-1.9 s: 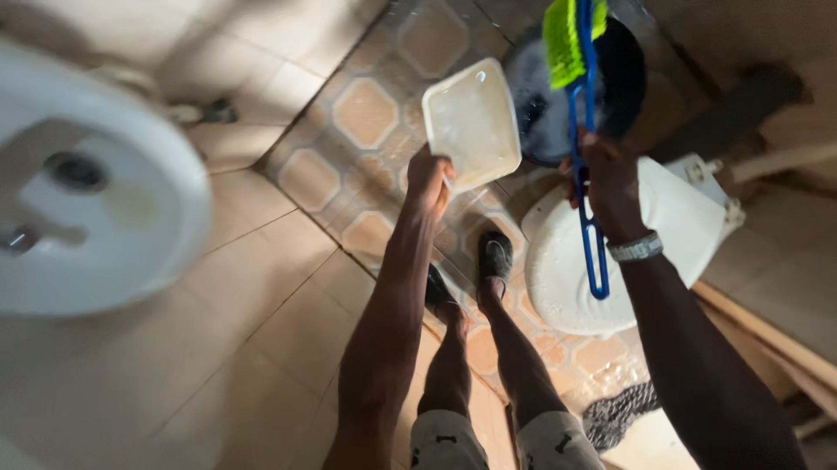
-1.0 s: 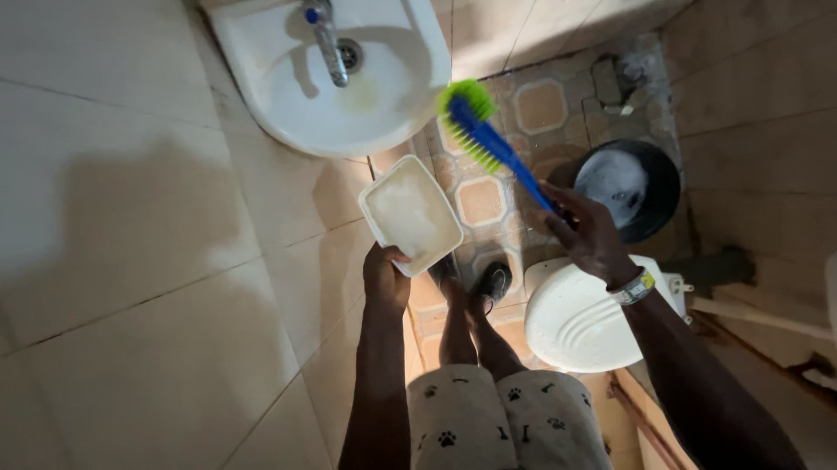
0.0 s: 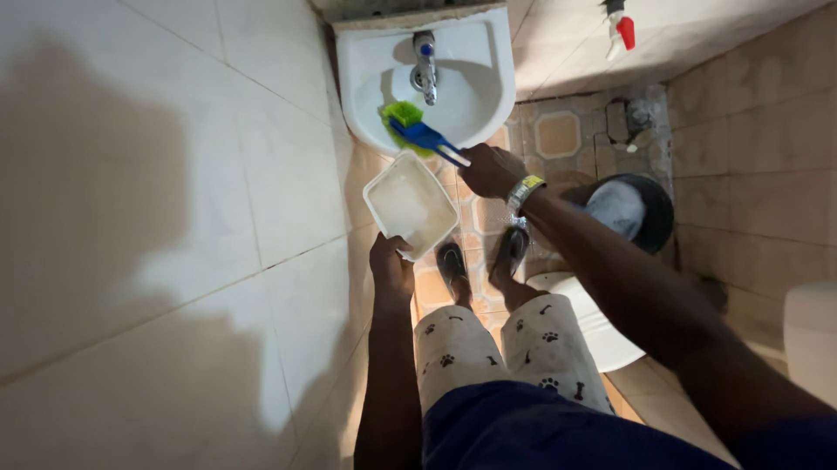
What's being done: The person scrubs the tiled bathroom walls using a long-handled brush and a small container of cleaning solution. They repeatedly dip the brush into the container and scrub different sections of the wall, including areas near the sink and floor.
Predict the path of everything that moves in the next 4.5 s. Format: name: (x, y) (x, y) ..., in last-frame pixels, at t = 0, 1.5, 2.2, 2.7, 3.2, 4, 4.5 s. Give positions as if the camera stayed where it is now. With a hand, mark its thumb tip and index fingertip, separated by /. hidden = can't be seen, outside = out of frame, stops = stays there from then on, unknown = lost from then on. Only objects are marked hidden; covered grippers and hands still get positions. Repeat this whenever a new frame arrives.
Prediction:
white square plastic container: (411, 206) outside (377, 41) (309, 19) (307, 8) outside (308, 5)
long blue brush with green bristles: (445, 148) outside outside outside outside hidden hidden
left hand: (405, 244)/(401, 222) outside (300, 58)/(339, 63) (213, 46)/(263, 48) (186, 49)/(240, 14) (173, 39)/(259, 40) (62, 100)/(182, 26)
right hand: (462, 165)/(459, 147) outside outside unknown

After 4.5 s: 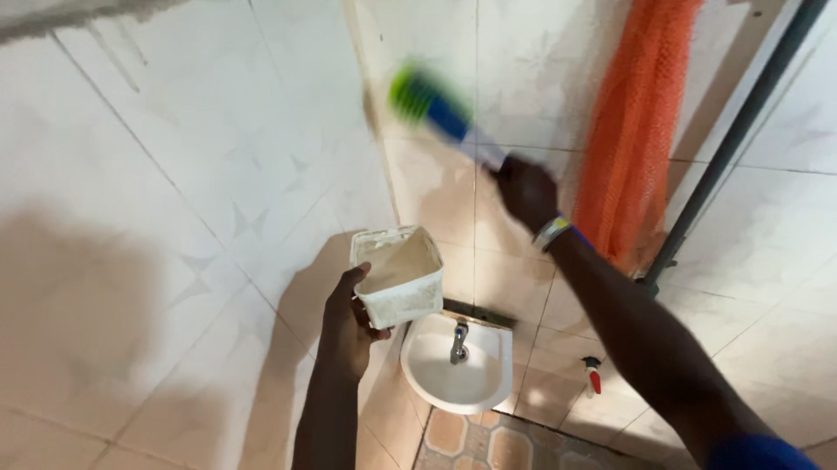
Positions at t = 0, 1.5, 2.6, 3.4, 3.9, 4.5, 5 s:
white square plastic container: (398, 275) (453, 264) (495, 256) (482, 264) (482, 272) (501, 255) (486, 280)
long blue brush with green bristles: (473, 141) (545, 93) (561, 122) (554, 126) (549, 132) (557, 182) (538, 205)
left hand: (360, 270)/(374, 271) (418, 256)/(424, 268) (461, 243)/(470, 253) (447, 252)/(454, 261) (448, 258)/(462, 269) (466, 244)/(479, 258) (456, 263)/(462, 273)
right hand: (485, 167)/(507, 180) (550, 110)/(545, 131) (546, 151)/(548, 186) (540, 139)/(538, 167) (531, 151)/(531, 183) (549, 173)/(547, 199) (533, 235)/(541, 257)

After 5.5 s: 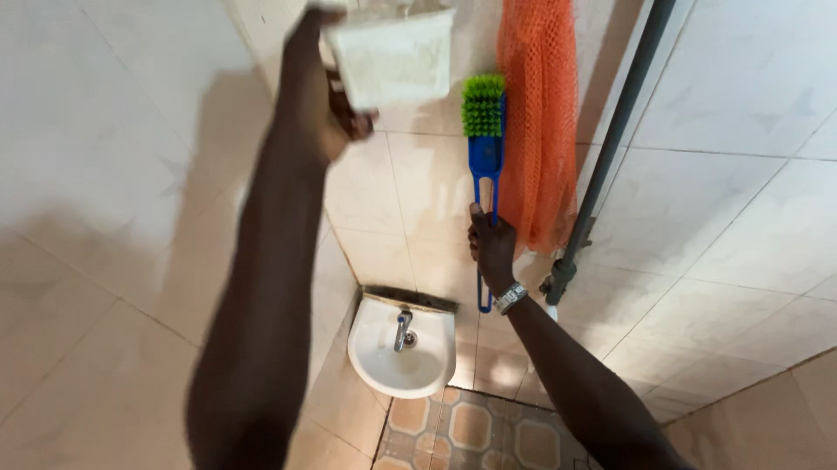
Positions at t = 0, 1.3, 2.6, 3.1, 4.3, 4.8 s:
white square plastic container: (392, 55) (340, 297) (325, 325) (306, 336) (260, 326) (242, 377)
long blue brush with green bristles: (487, 183) (413, 155) (414, 232) (368, 245) (332, 258) (231, 248)
left hand: (330, 20)/(362, 65) (299, 294)/(322, 303) (279, 335)/(299, 334) (260, 354)/(273, 345) (206, 341)/(232, 341) (188, 412)/(214, 402)
right hand: (474, 206)/(477, 234) (413, 182)/(427, 197) (384, 190)/(391, 204) (340, 208)/(355, 235) (330, 271)/(326, 299) (250, 261)/(264, 267)

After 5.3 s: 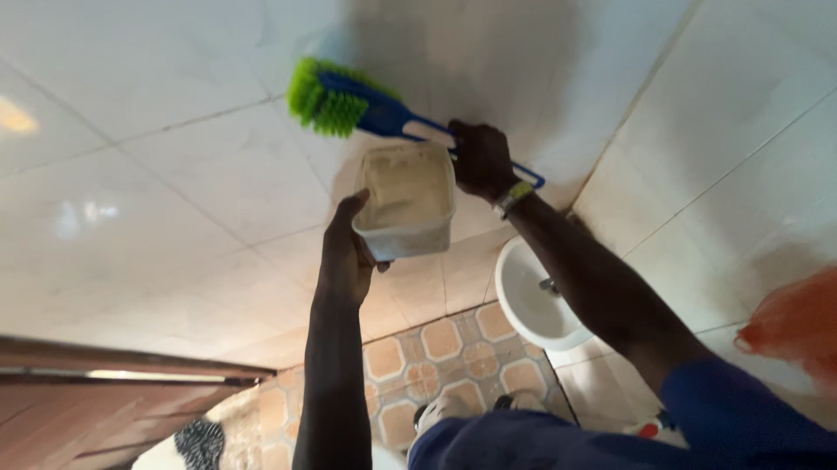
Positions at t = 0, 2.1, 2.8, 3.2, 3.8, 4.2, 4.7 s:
white square plastic container: (405, 200) (303, 312) (296, 311) (290, 323) (296, 293) (91, 56) (227, 296)
long blue brush with green bristles: (412, 128) hidden (351, 76) (320, 167) (358, 150) (385, 144) outside
left hand: (356, 201)/(377, 196) (251, 345)/(282, 318) (242, 341)/(278, 320) (235, 345)/(276, 334) (237, 293)/(256, 290) outside (158, 301)/(194, 294)
right hand: (439, 141)/(456, 134) (312, 82)/(345, 68) (266, 75)/(301, 59) (317, 183)/(352, 161) (358, 170)/(397, 155) (377, 161)/(422, 152) (212, 30)/(262, 13)

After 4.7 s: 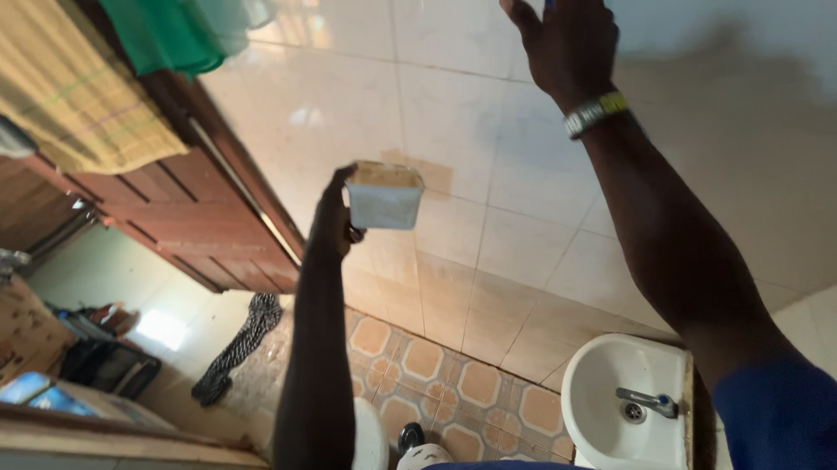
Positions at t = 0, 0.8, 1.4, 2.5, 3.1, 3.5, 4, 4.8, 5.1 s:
white square plastic container: (385, 195) (345, 219) (298, 209) (249, 216) (239, 236) (248, 225) (256, 220) (311, 224) (337, 265)
long blue brush with green bristles: (551, 7) (406, 55) (342, 77) (303, 125) (308, 175) (281, 145) (342, 117) (389, 143) (446, 237)
left hand: (351, 166)/(366, 181) (303, 205)/(320, 208) (258, 199)/(284, 211) (205, 207)/(247, 220) (197, 229)/(234, 238) (205, 219)/(241, 226) (214, 211)/(243, 217) (275, 210)/(301, 217) (307, 245)/(317, 254)

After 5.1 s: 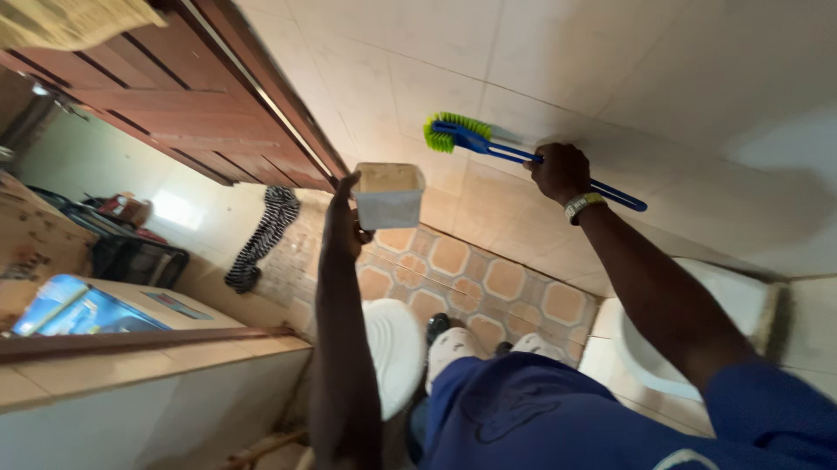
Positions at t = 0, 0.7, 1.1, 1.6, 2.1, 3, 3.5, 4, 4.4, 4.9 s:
white square plastic container: (390, 195) (409, 132) (435, 210) (437, 227) (409, 232) (399, 224) (404, 233) (408, 236) (411, 242) (417, 243)
long blue brush with green bristles: (517, 155) (648, 76) (548, 172) (524, 105) (487, 164) (451, 188) (493, 226) (464, 221) (455, 202) (469, 223)
left hand: (355, 174)/(362, 178) (369, 128)/(395, 119) (398, 209)/(409, 200) (402, 221)/(404, 220) (374, 227)/(381, 228) (368, 218)/(379, 222) (376, 233)/(384, 235) (383, 238)/(389, 240) (387, 241)/(392, 241) (394, 243)/(400, 245)
right hand: (522, 162)/(537, 160) (623, 81)/(637, 92) (551, 172)/(565, 174) (518, 117)/(530, 122) (500, 175)/(516, 178) (473, 204)/(488, 209) (509, 238)/(522, 242) (480, 240)/(496, 246) (474, 221)/(484, 224) (484, 238)/(497, 240)

